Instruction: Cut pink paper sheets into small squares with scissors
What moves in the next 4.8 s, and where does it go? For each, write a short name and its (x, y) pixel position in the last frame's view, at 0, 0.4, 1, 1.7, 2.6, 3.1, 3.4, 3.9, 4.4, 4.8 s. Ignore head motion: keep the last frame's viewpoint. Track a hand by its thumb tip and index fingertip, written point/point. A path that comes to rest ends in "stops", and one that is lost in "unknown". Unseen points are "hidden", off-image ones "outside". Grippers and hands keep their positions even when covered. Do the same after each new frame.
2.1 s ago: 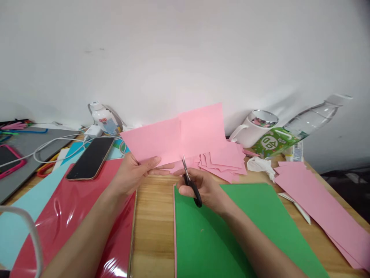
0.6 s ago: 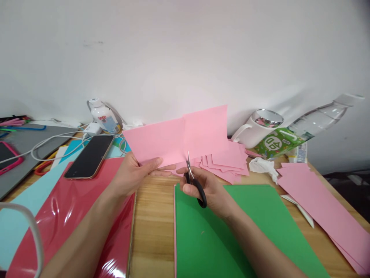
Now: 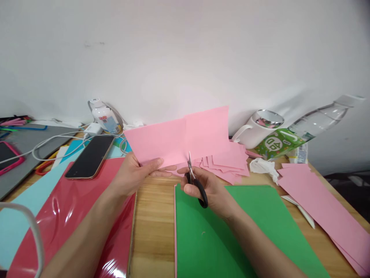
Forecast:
pink paper sheet with centre crease: (177, 141) (177, 140) (177, 140) (177, 141) (176, 140) (176, 140) (176, 140) (180, 143) (170, 145) (171, 144)
left hand: (164, 161)/(165, 151) (164, 162)/(166, 151) (164, 161)/(166, 148) (164, 161)/(165, 144) (164, 161)/(165, 145) (164, 160)/(164, 142) (164, 161)/(164, 143) (167, 164)/(168, 154) stops

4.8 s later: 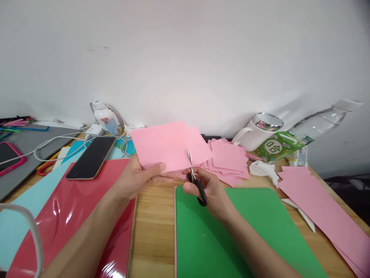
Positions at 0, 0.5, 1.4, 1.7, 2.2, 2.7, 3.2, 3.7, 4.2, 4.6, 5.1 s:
pink paper sheet with centre crease: (172, 146) (171, 146) (175, 149) (175, 149) (179, 149) (175, 148) (176, 149) (171, 149) (170, 151) (175, 150) (173, 151)
left hand: (168, 166)/(170, 154) (167, 165)/(168, 154) (169, 167)/(170, 161) (169, 167)/(169, 160) (170, 168)/(172, 170) (170, 169)/(171, 167) (170, 167)/(170, 161) (170, 168)/(170, 161) (172, 170)/(173, 168) (172, 166)/(175, 159) (170, 166)/(171, 158)
right hand: (181, 186)/(183, 176) (182, 185)/(185, 178) (182, 186)/(189, 180) (182, 185)/(187, 178) (181, 189)/(191, 177) (181, 187)/(190, 179) (182, 187)/(189, 177) (182, 187)/(190, 179) (182, 189)/(190, 177) (183, 185)/(186, 175) (183, 185)/(189, 179)

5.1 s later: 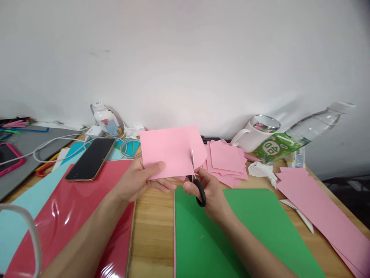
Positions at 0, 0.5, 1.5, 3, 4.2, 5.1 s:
black-handled scissors: (195, 178) (194, 178) (206, 191) (238, 163) (246, 159) (198, 180)
pink paper sheet with centre crease: (172, 152) (172, 153) (156, 147) (165, 147) (163, 146) (173, 155)
pink paper square: hidden hidden (194, 167) (208, 148) (219, 163) (219, 163)
left hand: (169, 167)/(170, 159) (169, 166)/(169, 159) (159, 160)/(165, 166) (163, 156)/(167, 158) (164, 159)/(166, 156) (171, 169)/(179, 168)
right hand: (182, 186)/(188, 180) (182, 184)/(188, 182) (200, 212)/(198, 196) (221, 155)/(228, 149) (231, 153)/(241, 145) (181, 184)/(186, 181)

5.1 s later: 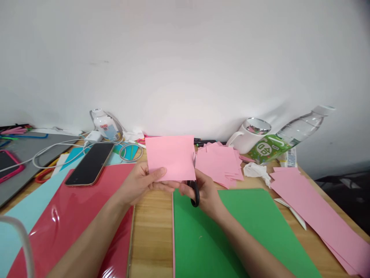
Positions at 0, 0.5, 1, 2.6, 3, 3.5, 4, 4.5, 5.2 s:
black-handled scissors: (195, 181) (203, 171) (233, 156) hidden (224, 164) (233, 159) (226, 157) (229, 157) (189, 186)
pink paper sheet with centre crease: (171, 158) (170, 157) (177, 165) (185, 152) hidden hidden hidden hidden hidden
pink paper square: (215, 164) (215, 164) (211, 156) hidden hidden hidden hidden hidden hidden
pink paper strip with diagonal crease: hidden hidden hidden (183, 190) (179, 165) (181, 163) (179, 160) (182, 159) (172, 144)
left hand: (169, 172)/(176, 170) (169, 169)/(175, 169) (169, 179)/(169, 155) (167, 171)/(172, 156) (156, 153)/(167, 153) (157, 160)/(161, 157) (161, 161)/(162, 156) (163, 166)/(164, 159) (160, 159)/(160, 157)
right hand: (178, 185)/(184, 183) (190, 171)/(192, 172) (230, 161)/(232, 155) unknown

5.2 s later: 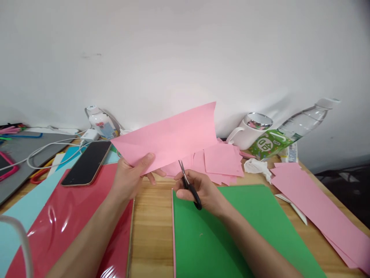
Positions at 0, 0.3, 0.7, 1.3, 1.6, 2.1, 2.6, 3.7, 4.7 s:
pink paper strip with diagonal crease: (169, 141) (175, 144) (175, 145) (175, 146) (176, 146) (174, 146) (173, 145) (175, 146) (177, 147)
left hand: (157, 156)/(158, 155) (161, 160)/(162, 160) (162, 160)/(163, 161) (162, 160)/(163, 160) (161, 161)/(162, 161) (160, 161)/(161, 164) (160, 161)/(162, 164) (161, 162)/(163, 166) (163, 163)/(164, 168)
right hand: (178, 200)/(177, 183) (178, 192)/(177, 181) stops

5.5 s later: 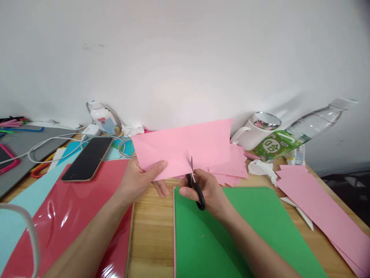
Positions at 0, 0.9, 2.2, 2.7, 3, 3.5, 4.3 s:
pink paper strip with diagonal crease: (183, 149) (183, 149) (185, 150) (185, 151) (188, 154) stops
left hand: (169, 164)/(168, 168) (169, 164)/(168, 167) (170, 166)/(169, 171) (171, 167)/(170, 170) stops

